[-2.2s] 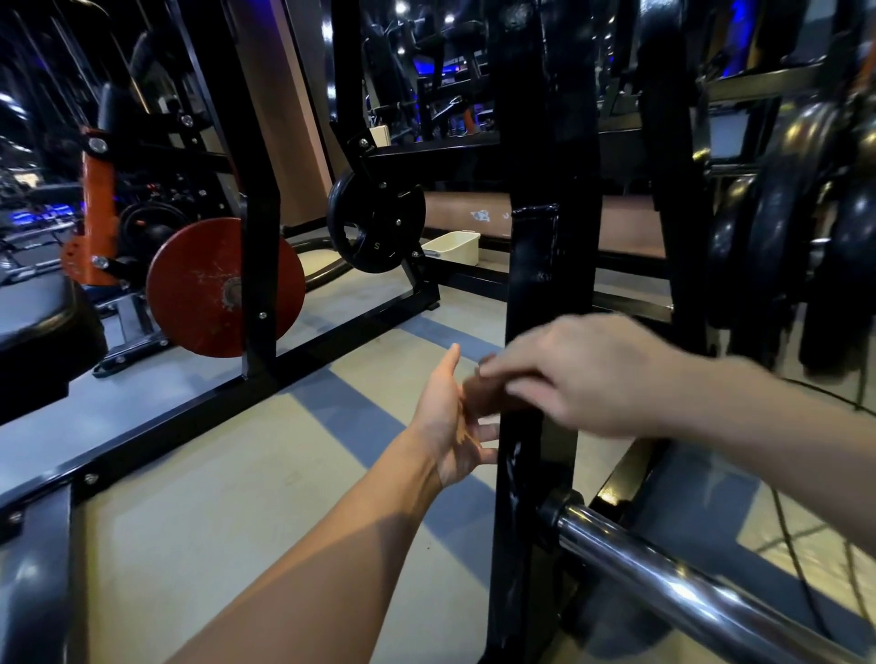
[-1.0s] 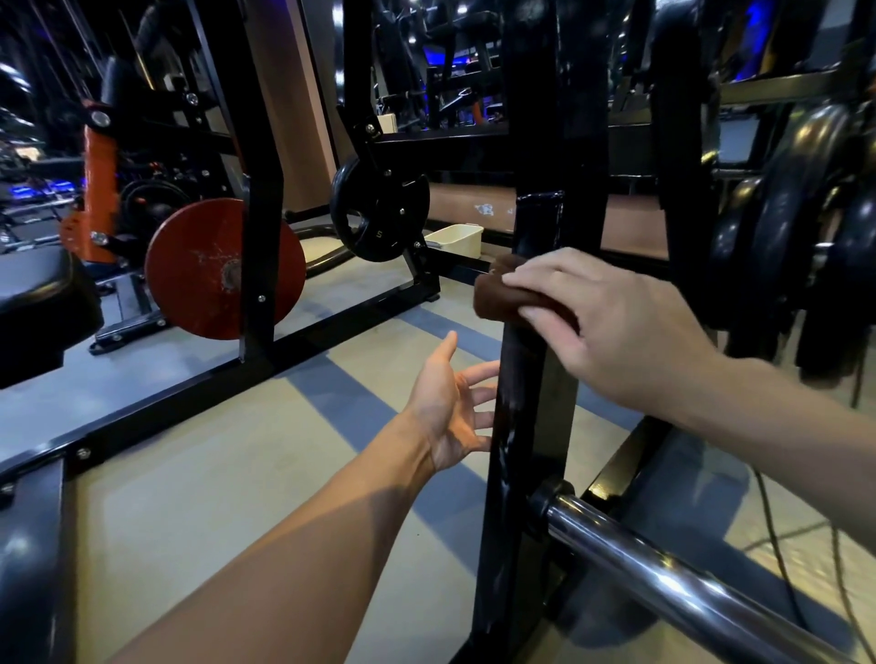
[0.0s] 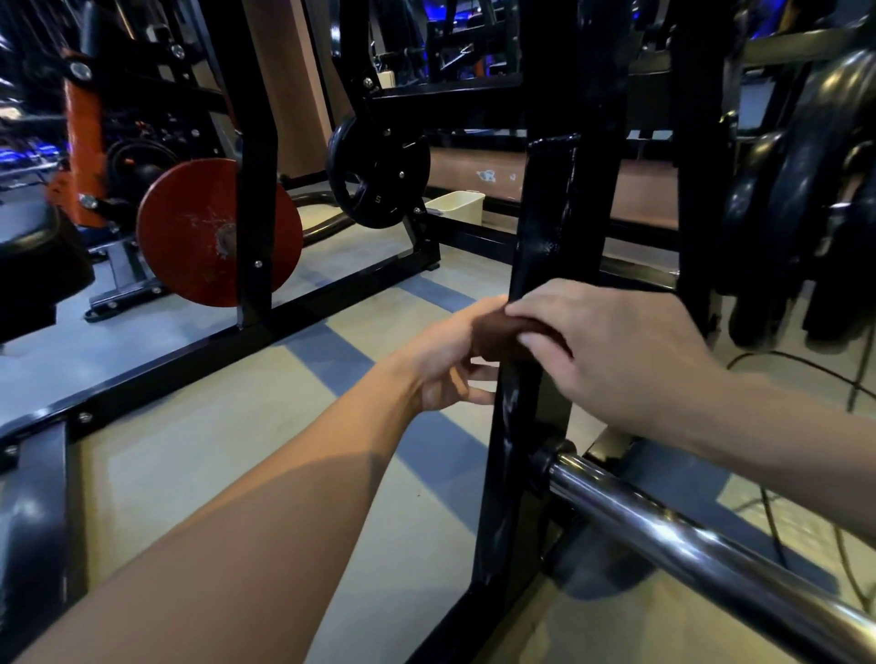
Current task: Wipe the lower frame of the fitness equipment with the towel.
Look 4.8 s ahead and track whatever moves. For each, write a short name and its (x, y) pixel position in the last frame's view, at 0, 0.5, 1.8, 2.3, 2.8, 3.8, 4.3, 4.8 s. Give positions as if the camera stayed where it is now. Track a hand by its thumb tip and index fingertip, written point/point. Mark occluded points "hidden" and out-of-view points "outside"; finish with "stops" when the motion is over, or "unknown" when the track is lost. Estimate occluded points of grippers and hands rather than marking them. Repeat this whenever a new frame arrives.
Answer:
small brown towel: (504, 337) (498, 350) (489, 452) (491, 410) (492, 409) (483, 387) (485, 369) (488, 348)
left hand: (515, 307)/(528, 333) (511, 299)/(524, 337) (515, 299)/(525, 354) (514, 297)/(522, 356) (516, 297)/(522, 356) (515, 295)/(525, 347) (514, 299)/(524, 345) (499, 299)/(511, 339)
right hand: (521, 333)/(503, 307) (519, 362)/(504, 335) (502, 467)/(482, 436) (510, 430)/(494, 400) (512, 430)/(495, 398) (509, 417)/(495, 390) (508, 383)/(498, 355) (507, 356)/(500, 331)

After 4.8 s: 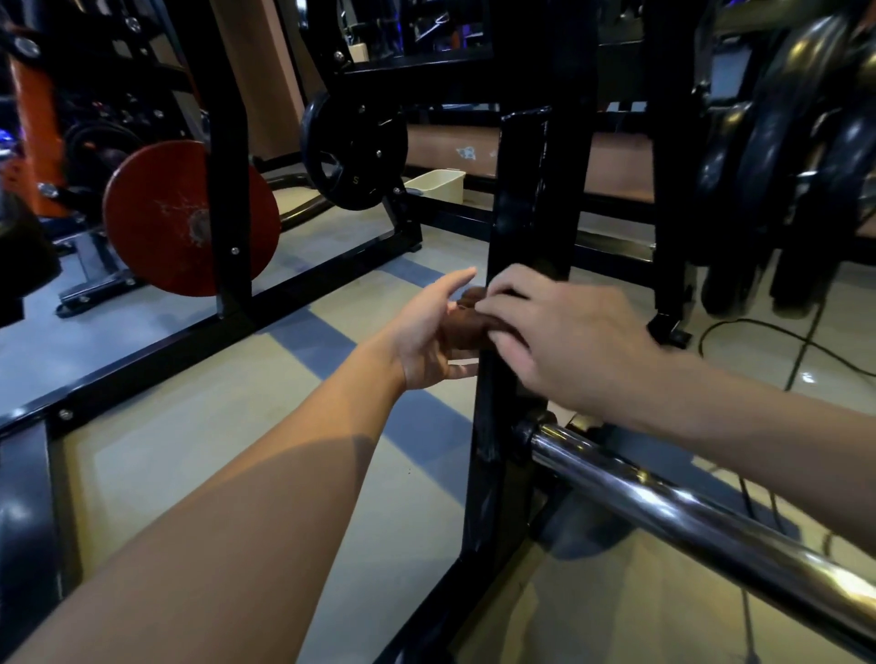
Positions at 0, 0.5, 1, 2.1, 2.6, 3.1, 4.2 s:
small brown towel: (468, 324) (461, 335) (471, 320) (520, 133) (490, 294) (474, 319) (493, 129)
left hand: (478, 276)/(492, 315) (465, 281)/(488, 321) (461, 284)/(492, 328) (463, 281)/(497, 326) (422, 230)/(450, 267) (409, 245)/(429, 234) (447, 280)/(491, 309)
right hand: (486, 331)/(479, 307) (476, 327)/(462, 311) (492, 324)/(479, 299) (540, 133)/(533, 101) (475, 263)/(470, 258) (423, 263)/(414, 303) (536, 161)/(515, 93)

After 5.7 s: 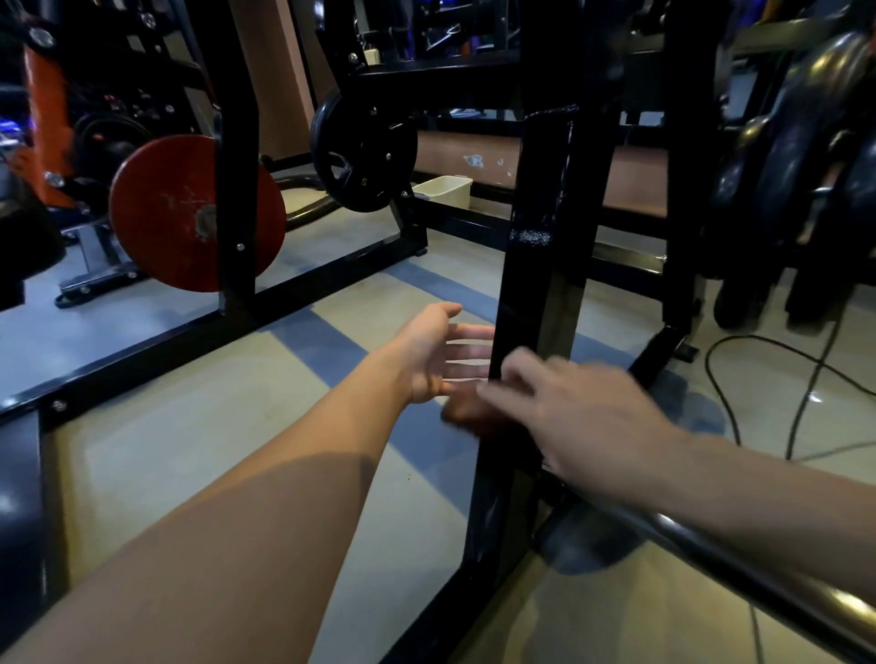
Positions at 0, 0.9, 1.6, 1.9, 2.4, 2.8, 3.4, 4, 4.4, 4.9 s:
small brown towel: (475, 411) (480, 377) (495, 305) (528, 135) (485, 399) (491, 471) (480, 473) (465, 481) (458, 567) (457, 574)
left hand: (454, 311)/(489, 341) (473, 316)/(496, 345) (486, 299)/(508, 336) (469, 313)/(505, 346) (456, 371)/(486, 405) (453, 391)/(485, 430) (450, 394)/(484, 434) (453, 397)/(486, 438) stops
right hand: (528, 421)/(477, 368) (522, 422)/(485, 371) (539, 332)/(501, 288) (565, 172)/(547, 98) (535, 425)/(501, 362) (566, 515)/(518, 445) (540, 494)/(496, 443) (527, 506)/(491, 470) (521, 595)/(477, 554) (543, 613)/(489, 568)

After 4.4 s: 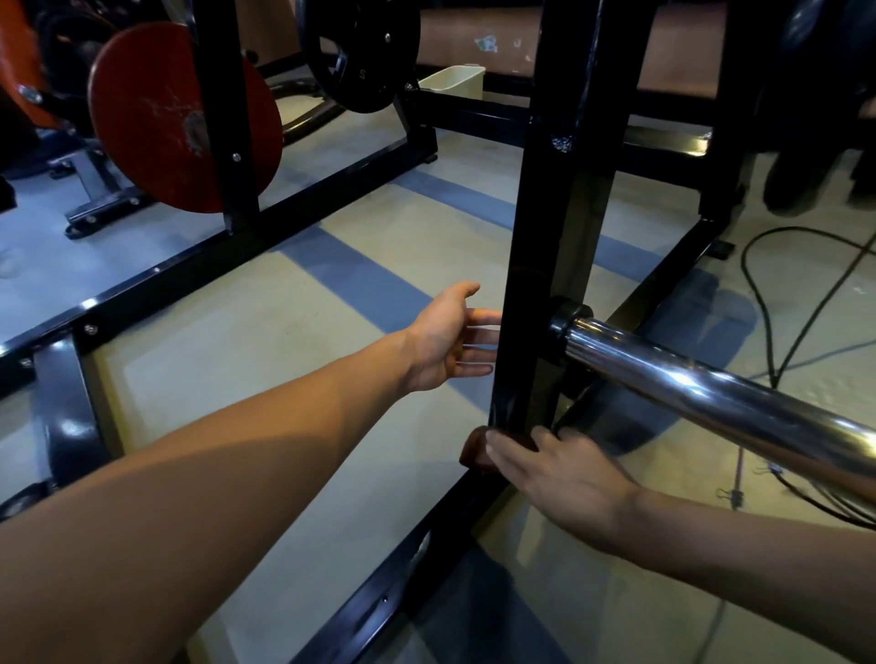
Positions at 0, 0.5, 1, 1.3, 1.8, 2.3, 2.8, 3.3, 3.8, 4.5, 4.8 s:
small brown towel: (480, 450) (480, 457) (477, 461) (475, 413) (472, 426) (472, 423) (474, 430) (471, 445) (467, 444) (482, 423) (469, 410)
left hand: (473, 291)/(508, 330) (475, 292)/(506, 330) (477, 294)/(506, 329) (478, 293)/(509, 329) (477, 296)/(506, 330) (480, 299)/(507, 331) (481, 297)/(505, 329) (480, 299)/(503, 329) (481, 300)/(504, 331) (479, 346)/(470, 397) (438, 362)/(442, 371)
right hand: (542, 472)/(498, 439) (563, 487)/(510, 451) (524, 470)/(483, 445) (533, 440)/(499, 412) (524, 443)/(495, 419) (532, 441)/(495, 411) (534, 445)/(494, 416) (513, 450)/(481, 431) (513, 453)/(486, 431) (477, 376)/(454, 375) (489, 365)/(442, 394)

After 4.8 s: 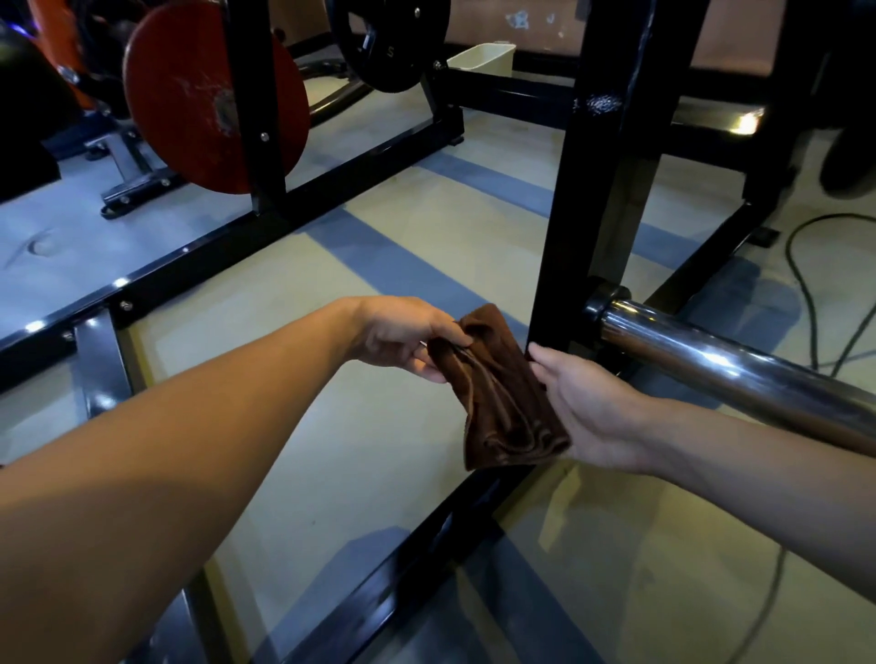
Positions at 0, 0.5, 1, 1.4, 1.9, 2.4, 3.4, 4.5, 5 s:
small brown towel: (498, 392) (484, 411) (469, 384) (507, 380) (523, 355) (509, 437) (482, 444) (506, 465) (510, 468)
left hand: (466, 343)/(470, 352) (465, 408)/(468, 416) (452, 422)/(474, 422) (493, 364)/(511, 366) (444, 351)/(467, 349) (519, 292)/(542, 321) (518, 299)/(538, 320) (517, 284)/(540, 317) (520, 285)/(542, 318)
right hand: (520, 346)/(472, 374) (494, 423)/(495, 384) (495, 364)/(497, 348) (518, 338)/(527, 314) (531, 386)/(517, 318) (542, 443)/(512, 410) (507, 456)/(468, 425) (565, 479)/(517, 448) (571, 475)/(516, 445)

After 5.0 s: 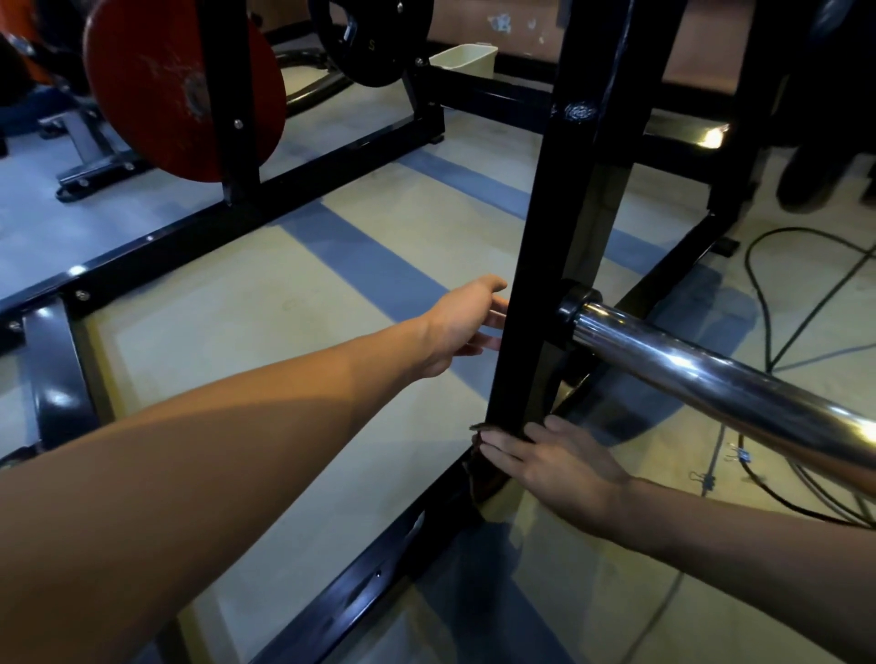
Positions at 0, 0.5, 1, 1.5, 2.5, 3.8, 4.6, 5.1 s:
small brown towel: (483, 465) (489, 299) (529, 42) (514, 141) (521, 102) (550, 26) (502, 219) (486, 397)
left hand: (496, 284)/(517, 317) (438, 185)/(475, 210) (461, 83)/(500, 127) (484, 127)/(532, 161) (511, 126)/(549, 169) (483, 134)/(542, 169) (487, 148)/(532, 174) (497, 188)/(530, 222)
right hand: (542, 473)/(490, 443) (540, 332)/(515, 277) (564, 36)/outside (544, 147)/(529, 104) (556, 94)/(545, 51) (589, 52)/outside (538, 220)/(530, 186) (527, 396)/(517, 381)

